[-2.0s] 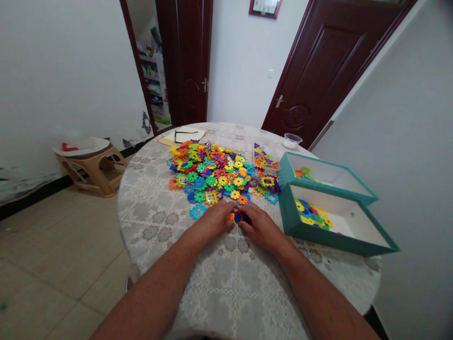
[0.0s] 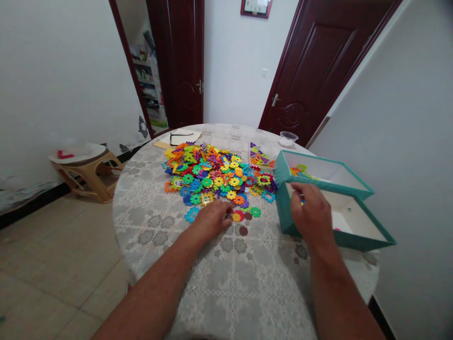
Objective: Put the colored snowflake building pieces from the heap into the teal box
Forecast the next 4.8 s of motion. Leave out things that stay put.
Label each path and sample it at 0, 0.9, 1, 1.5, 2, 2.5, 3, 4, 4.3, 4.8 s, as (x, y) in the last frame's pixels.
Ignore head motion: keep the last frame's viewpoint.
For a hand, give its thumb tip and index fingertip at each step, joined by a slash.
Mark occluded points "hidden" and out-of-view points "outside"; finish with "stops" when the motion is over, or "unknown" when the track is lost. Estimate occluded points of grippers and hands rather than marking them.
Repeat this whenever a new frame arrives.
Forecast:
green snowflake piece: (256, 212) (258, 214) (258, 214) (258, 219) (259, 227) (258, 232) (253, 219) (242, 218) stops
left hand: (229, 221)/(233, 214) (229, 222)/(233, 210) (226, 226)/(230, 214) (222, 233)/(229, 222) (223, 230)/(224, 227) (225, 228)/(227, 224) (230, 227)/(235, 220) (231, 224)/(232, 221) (232, 225)/(233, 221) (235, 224)/(235, 216)
right hand: (294, 195)/(287, 187) (252, 218)/(254, 214) (254, 217)/(254, 214) (260, 223)/(257, 220) (264, 229)/(260, 227) (262, 237)/(260, 232) (255, 223)/(252, 219) (245, 225)/(242, 218) (246, 225)/(241, 219) (245, 225)/(236, 213)

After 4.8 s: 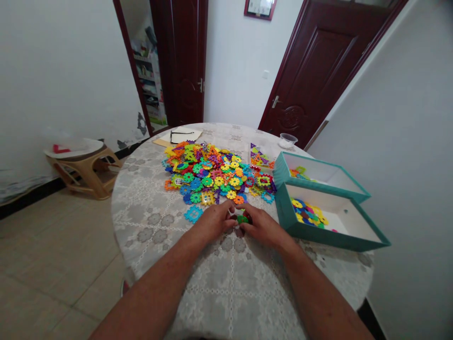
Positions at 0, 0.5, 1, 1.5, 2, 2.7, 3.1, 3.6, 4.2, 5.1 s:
green snowflake piece: (242, 219) (246, 223) (303, 200) hidden hidden hidden hidden hidden hidden hidden
orange snowflake piece: (239, 199) (239, 199) (239, 199) (239, 199) (234, 204) (240, 222) (240, 222) (241, 218) (274, 200) hidden
left hand: (235, 224)/(235, 216) (243, 226)/(241, 214) (238, 227)/(238, 216) (240, 234)/(237, 226) (228, 219)/(228, 213) (230, 221)/(230, 218) (229, 224)/(232, 221) (234, 220)/(239, 219) (231, 218)/(231, 212) (231, 224)/(237, 219)
right hand: (244, 225)/(235, 212) (240, 226)/(228, 220) (296, 198)/(293, 189) (279, 200)/(271, 195) (236, 215)/(231, 204) (244, 224)/(246, 217) (244, 228)/(241, 219) (241, 222)/(241, 222) (268, 200)/(269, 202) (275, 205)/(270, 201)

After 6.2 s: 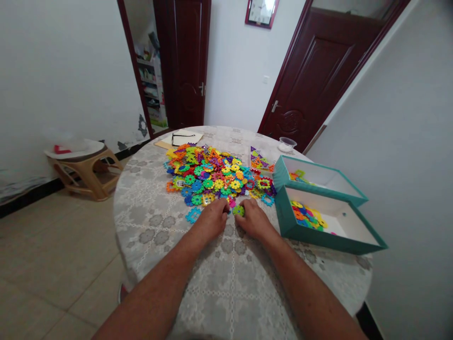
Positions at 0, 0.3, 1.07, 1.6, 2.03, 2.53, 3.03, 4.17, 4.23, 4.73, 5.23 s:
lime green snowflake piece: (239, 211) (240, 211) (296, 192) hidden hidden hidden hidden hidden hidden hidden hidden
bunch of green and yellow snowflake pieces: hidden hidden hidden hidden hidden (242, 210) (252, 218) (250, 231) (250, 231) (250, 230) (246, 223)
bunch of red and blue snowflake pieces: hidden hidden hidden hidden hidden hidden hidden (200, 203) (200, 202) (207, 203) (214, 204)
left hand: (224, 215)/(229, 214) (227, 214)/(232, 211) (222, 201)/(227, 198) (207, 197)/(198, 185) (220, 207)/(215, 191) (233, 230)/(237, 214) (230, 218)/(223, 211) (200, 209)/(200, 202) (200, 210)/(201, 202) unknown
right hand: (239, 215)/(240, 208) (240, 217)/(236, 208) (286, 198)/(287, 186) (292, 201)/(290, 187) (255, 211)/(248, 201) (247, 216)/(243, 207) (255, 217)/(250, 213) (253, 233)/(252, 230) (253, 233)/(252, 229) (253, 231)/(245, 228) (245, 225)/(244, 226)

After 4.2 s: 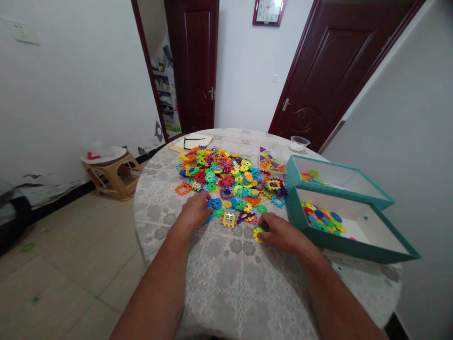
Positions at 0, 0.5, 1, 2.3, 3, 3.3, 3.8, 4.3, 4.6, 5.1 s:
bunch of green and yellow snowflake pieces: (259, 231) (259, 230) (254, 223) (267, 207) hidden hidden hidden hidden hidden hidden
bunch of red and blue snowflake pieces: (210, 202) (216, 203) (223, 204) (232, 204) (238, 208) (247, 215) hidden hidden hidden hidden
purple triangular building piece: (245, 217) (245, 217) (245, 217) (245, 217) (245, 217) (245, 217) (245, 217) (242, 220) (237, 224) (243, 216)
right hand: (262, 234)/(261, 230) (261, 231)/(253, 228) (254, 225)/(252, 227) (262, 206)/(262, 202) (312, 196)/(312, 187) (249, 219)/(244, 208) (311, 196)/(306, 190) (249, 223)/(242, 218) (245, 228)/(242, 227) (250, 216)/(247, 222)

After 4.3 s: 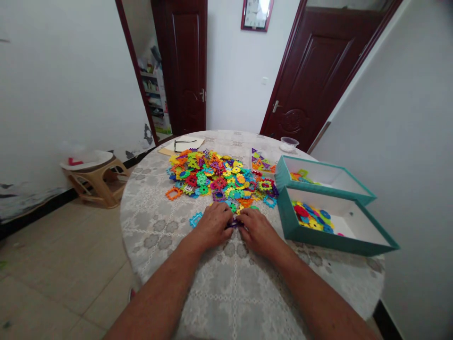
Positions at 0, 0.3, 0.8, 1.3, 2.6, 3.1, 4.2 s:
purple triangular building piece: (235, 223) (230, 227) (236, 219) (264, 166) hidden hidden hidden
left hand: (232, 229)/(232, 224) (214, 208)/(220, 205) (218, 210)/(219, 204) (225, 223)/(217, 206) (211, 214)/(214, 203) (217, 220)/(223, 212) (221, 211)/(227, 201)
right hand: (242, 226)/(235, 220) (238, 231)/(235, 230) (243, 218)/(240, 225) (261, 171)/(260, 166) (242, 209)/(236, 205) (233, 218)/(230, 207) (241, 205)/(237, 208)

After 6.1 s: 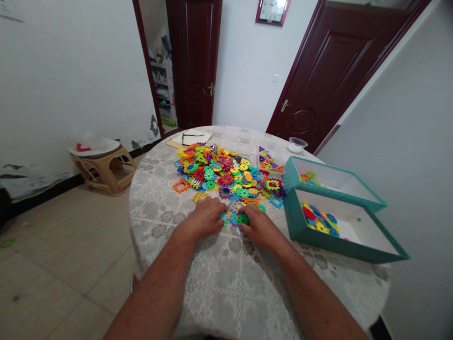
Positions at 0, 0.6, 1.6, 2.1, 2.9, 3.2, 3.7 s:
left hand: (221, 221)/(227, 213) (222, 226)/(228, 216) (238, 209)/(235, 207) (246, 215)/(246, 212) (229, 210)/(233, 204) (230, 210)/(229, 209) (221, 202)/(224, 198)
right hand: (243, 225)/(238, 214) (237, 225)/(230, 214) (237, 209)/(238, 207) (242, 200)/(241, 207) (326, 199)/(326, 196) (281, 197)/(275, 193) (251, 208)/(250, 209)

